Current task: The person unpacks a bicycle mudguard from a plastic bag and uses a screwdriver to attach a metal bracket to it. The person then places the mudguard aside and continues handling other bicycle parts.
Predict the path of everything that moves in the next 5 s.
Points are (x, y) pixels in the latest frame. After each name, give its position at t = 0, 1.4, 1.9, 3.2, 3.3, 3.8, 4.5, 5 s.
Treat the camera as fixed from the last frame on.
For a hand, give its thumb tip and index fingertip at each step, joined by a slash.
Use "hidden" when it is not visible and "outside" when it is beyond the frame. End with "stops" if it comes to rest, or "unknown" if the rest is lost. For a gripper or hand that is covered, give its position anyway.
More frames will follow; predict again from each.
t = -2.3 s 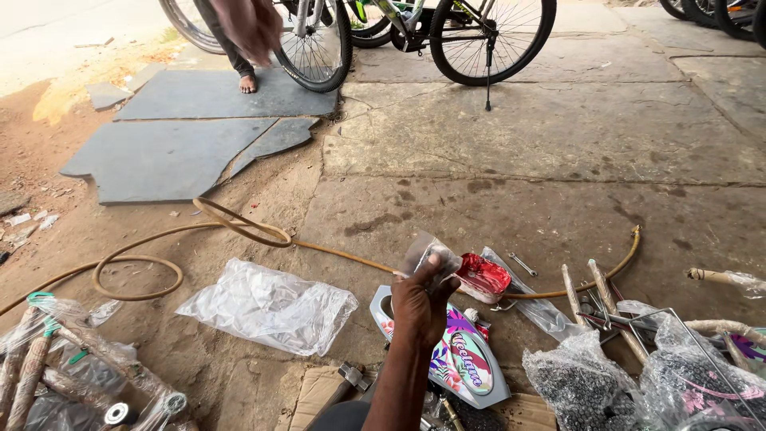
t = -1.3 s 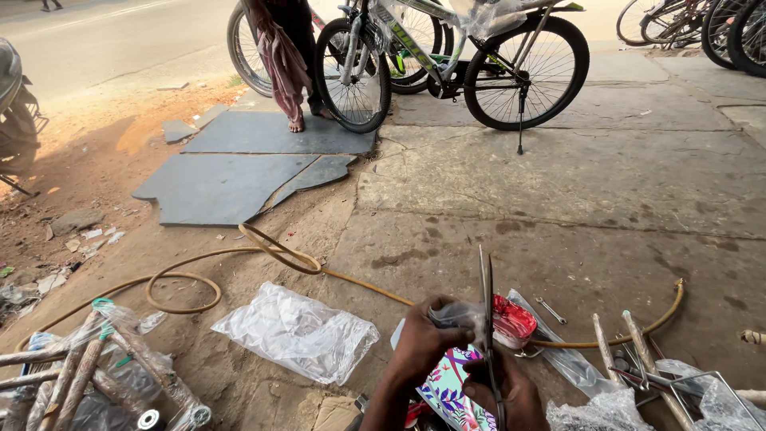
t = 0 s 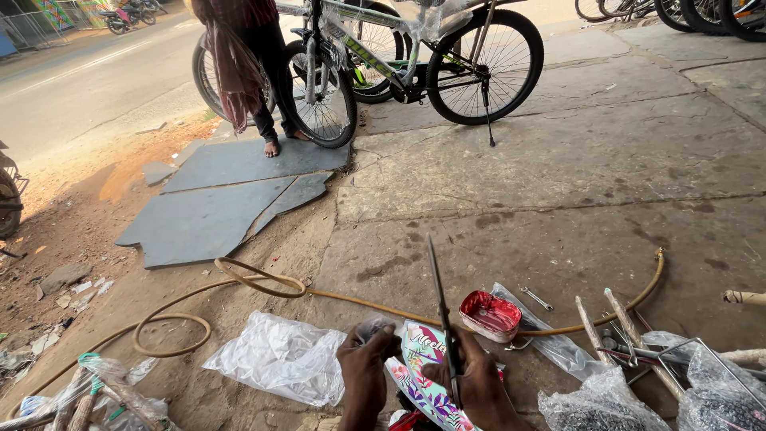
small clear plastic hardware bag: (376, 329) (374, 326) (374, 337) (454, 367) (462, 371) (456, 360) (485, 369) (478, 368)
large metal scissors: (446, 326) (407, 361) (406, 366) hidden hidden hidden hidden hidden
left hand: (388, 329)/(387, 326) (387, 327)/(387, 327) (393, 343)/(391, 347) (455, 388)/(449, 376) (461, 395)/(455, 367) (455, 379)/(449, 345) (483, 392)/(476, 380) (472, 381)/(464, 366)
right hand: (427, 370)/(438, 335) (407, 413)/(422, 353) (415, 428)/(423, 355) (468, 364)/(451, 353) (472, 364)/(456, 351) (465, 358)/(461, 349) (487, 364)/(464, 352) (482, 352)/(467, 343)

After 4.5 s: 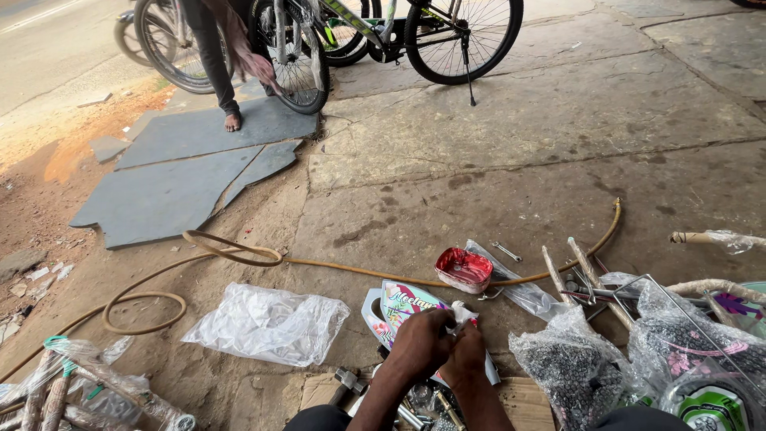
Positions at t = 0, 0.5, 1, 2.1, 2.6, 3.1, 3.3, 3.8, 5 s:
small clear plastic hardware bag: (461, 317) (454, 316) (454, 314) (468, 328) (443, 305) (419, 285) (412, 279) (417, 285) hidden
small black metal brackets: hidden hidden hidden hidden (460, 311) (455, 305) (458, 307) (461, 301) (444, 332)
left hand: (459, 336)/(453, 327) (449, 328)/(441, 316) (445, 324)/(440, 314) (460, 332)/(462, 330) (447, 309)/(445, 302) (428, 294)/(430, 291) (416, 290)/(419, 285) (381, 276)/(415, 277) (435, 298)/(433, 297)
right hand: (462, 313)/(441, 304) (458, 302)/(443, 294) (458, 306)/(439, 299) (461, 302)/(443, 296) (454, 304)/(453, 294) (462, 299)/(458, 297) (459, 301)/(456, 295) (466, 298)/(458, 298) (469, 304)/(439, 323)

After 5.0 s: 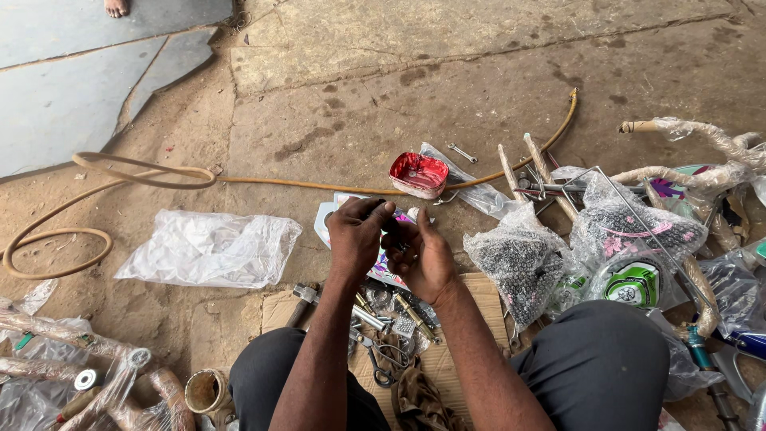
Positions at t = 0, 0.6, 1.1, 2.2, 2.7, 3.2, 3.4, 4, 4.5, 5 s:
floral mudguard panel with grey back: (385, 254) (385, 254) (385, 254) (385, 254) (360, 229) (209, 177) (231, 163) (363, 139) (367, 150) (354, 190)
small black metal brackets: (401, 239) (440, 241) hidden hidden hidden (447, 314) stops
left hand: (391, 206)/(388, 205) (406, 208)/(390, 206) (428, 238)/(418, 228) (407, 220)/(393, 208) (356, 191)/(340, 191) (311, 204)/(307, 205) (326, 209)/(320, 198) (338, 211)/(336, 198) (297, 203)/(327, 195) (264, 193)/(281, 167)
right hand: (426, 210)/(395, 232) (439, 242)/(438, 241) (445, 307)/(450, 309) (440, 270)/(467, 258) (419, 249)/(427, 234) (466, 234)/(467, 240) (480, 228)/(471, 221) (511, 204)/(501, 189) (515, 207)/(504, 191) (489, 219)/(480, 204)

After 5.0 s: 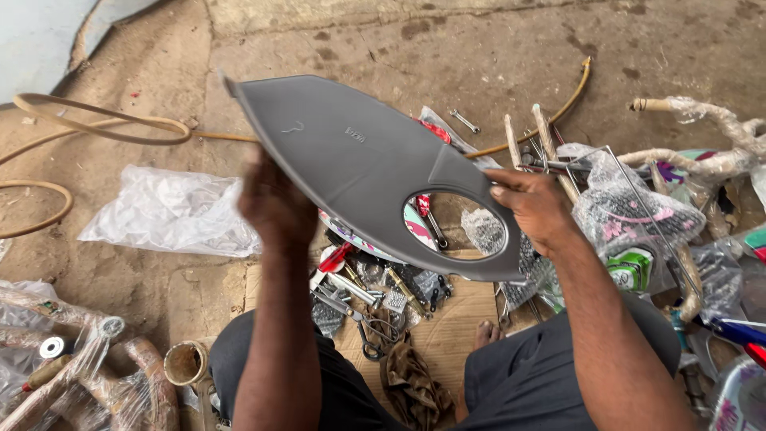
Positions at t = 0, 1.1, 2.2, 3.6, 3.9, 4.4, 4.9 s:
floral mudguard panel with grey back: (373, 174) (282, 261) (352, 254) (363, 244) (366, 239) (365, 246) (373, 245)
floral mudguard panel with grey back: (383, 239) (369, 214) (407, 207) (375, 193) (371, 194) (367, 196) (372, 201)
left hand: (251, 158)/(270, 127) (217, 175)/(229, 206) (322, 178)/(313, 196) (364, 197)/(355, 212) (360, 208)/(356, 215) (362, 214)/(353, 209) (368, 219)/(358, 215)
right hand: (493, 197)/(483, 180) (397, 252)/(425, 201) (414, 190)/(410, 170) (399, 191)/(400, 171) (395, 192)/(393, 173) (389, 198)/(388, 181) (388, 196)/(382, 176)

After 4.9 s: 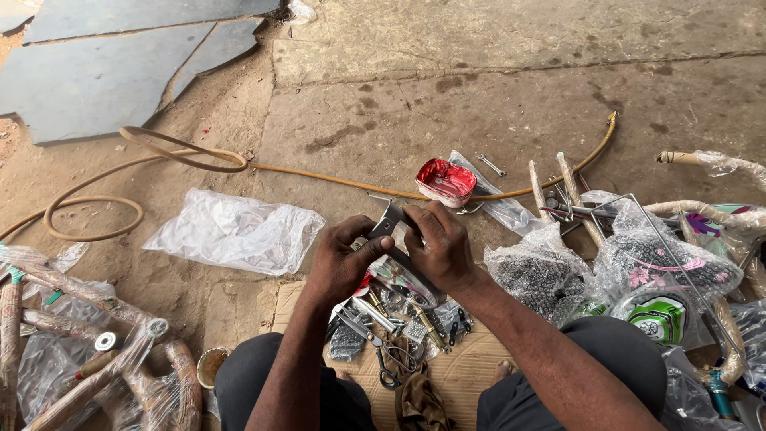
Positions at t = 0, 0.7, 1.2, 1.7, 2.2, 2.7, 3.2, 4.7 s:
floral mudguard panel with grey back: (395, 263) (383, 255) (379, 231) (379, 233) (403, 230) (432, 239) (426, 241) (416, 246)
floral mudguard panel with grey back: (397, 225) (389, 229) (366, 208) (361, 214) (381, 210) (416, 219) (415, 224) (408, 229)
left hand: (392, 243)/(384, 240) (386, 237)/(383, 237) (365, 218)/(364, 222) (370, 223)/(371, 230) (402, 230)/(393, 236) (431, 237)/(427, 236) (423, 243)/(418, 244) (425, 257)/(419, 260)
right hand: (413, 225)/(408, 205) (393, 234)/(398, 214) (466, 303)/(458, 302) (490, 343)/(476, 342) (491, 324)/(480, 320) (484, 319)/(470, 315) (470, 319)/(470, 322) (427, 254)/(425, 244)

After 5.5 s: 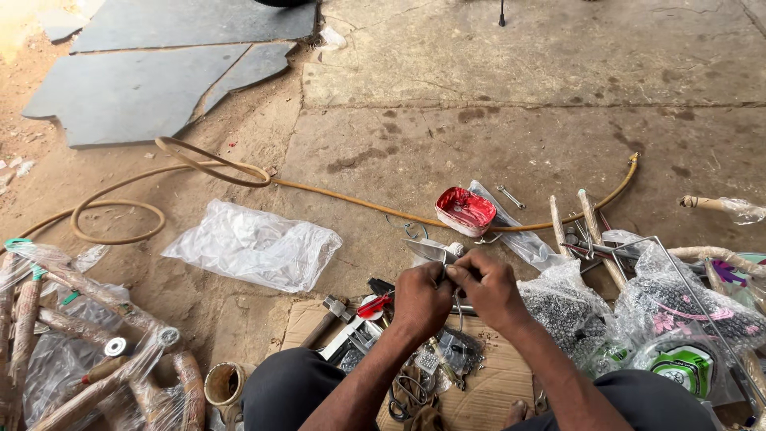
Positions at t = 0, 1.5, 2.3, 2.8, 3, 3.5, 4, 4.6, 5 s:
floral mudguard panel with grey back: (443, 266) (446, 267) (444, 269) (437, 264) (420, 264) (409, 245) (412, 242) (411, 253) (411, 254)
floral mudguard panel with grey back: (431, 251) (431, 249) (431, 250) (423, 246) (415, 241) (391, 232) (394, 229) (400, 236) (400, 237)
red-handled screwdriver: (373, 306) (373, 306) (373, 306) (373, 306) (372, 307) (368, 309) (427, 313) (508, 314) (504, 314)
left hand: (446, 277)/(443, 285) (449, 272)/(448, 276) (448, 276)/(445, 286) (442, 266)/(435, 270) (412, 243)/(403, 250) (419, 240)/(411, 255) (419, 241)/(412, 250) (413, 254)/(415, 258) (411, 256)/(412, 266)
right hand: (451, 270)/(455, 269) (457, 270)/(454, 263) (455, 272)/(459, 266) (455, 264)/(459, 264) (427, 302)/(427, 308) (356, 305)/(363, 291) (441, 329)/(427, 322) (520, 344)/(512, 295) (515, 348)/(507, 300)

